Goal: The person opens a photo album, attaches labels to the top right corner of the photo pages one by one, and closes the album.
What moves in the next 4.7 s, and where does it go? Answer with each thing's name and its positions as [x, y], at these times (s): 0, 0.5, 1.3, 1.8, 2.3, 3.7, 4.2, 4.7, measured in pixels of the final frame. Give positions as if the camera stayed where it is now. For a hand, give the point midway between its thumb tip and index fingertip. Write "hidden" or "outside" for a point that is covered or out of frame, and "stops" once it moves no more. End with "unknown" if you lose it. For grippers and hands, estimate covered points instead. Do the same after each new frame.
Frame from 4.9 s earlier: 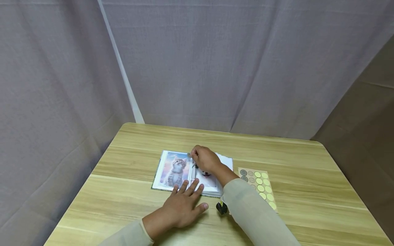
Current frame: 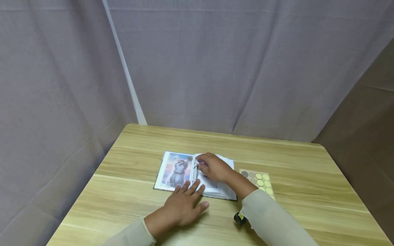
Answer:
right hand: [204, 162] [214, 168] [230, 178] [240, 184] [253, 189] [264, 195] stops

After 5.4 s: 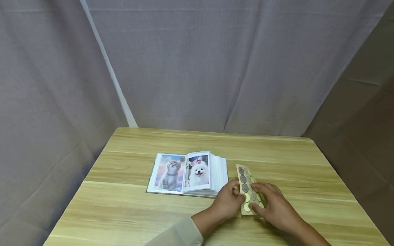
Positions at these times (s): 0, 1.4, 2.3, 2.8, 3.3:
round gold sticker: [245, 188] [250, 192] [250, 192] [251, 195] hidden

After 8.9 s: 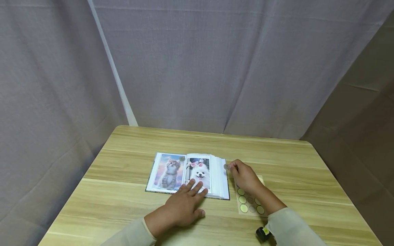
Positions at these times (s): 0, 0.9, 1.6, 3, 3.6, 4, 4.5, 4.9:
round gold sticker: [227, 167] [223, 164] [220, 162] [214, 160] [212, 159] [211, 158] [209, 157] [208, 156]
right hand: [236, 166] [233, 163] [230, 161] [223, 158] [222, 157] [221, 156] stops

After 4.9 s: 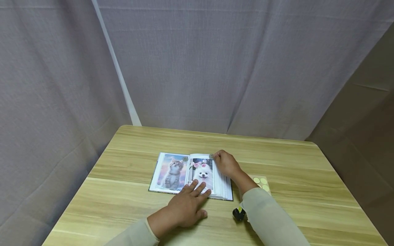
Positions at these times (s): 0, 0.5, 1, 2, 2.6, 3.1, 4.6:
right hand: [222, 155] [221, 156] [220, 157] [218, 159] [222, 175] unknown

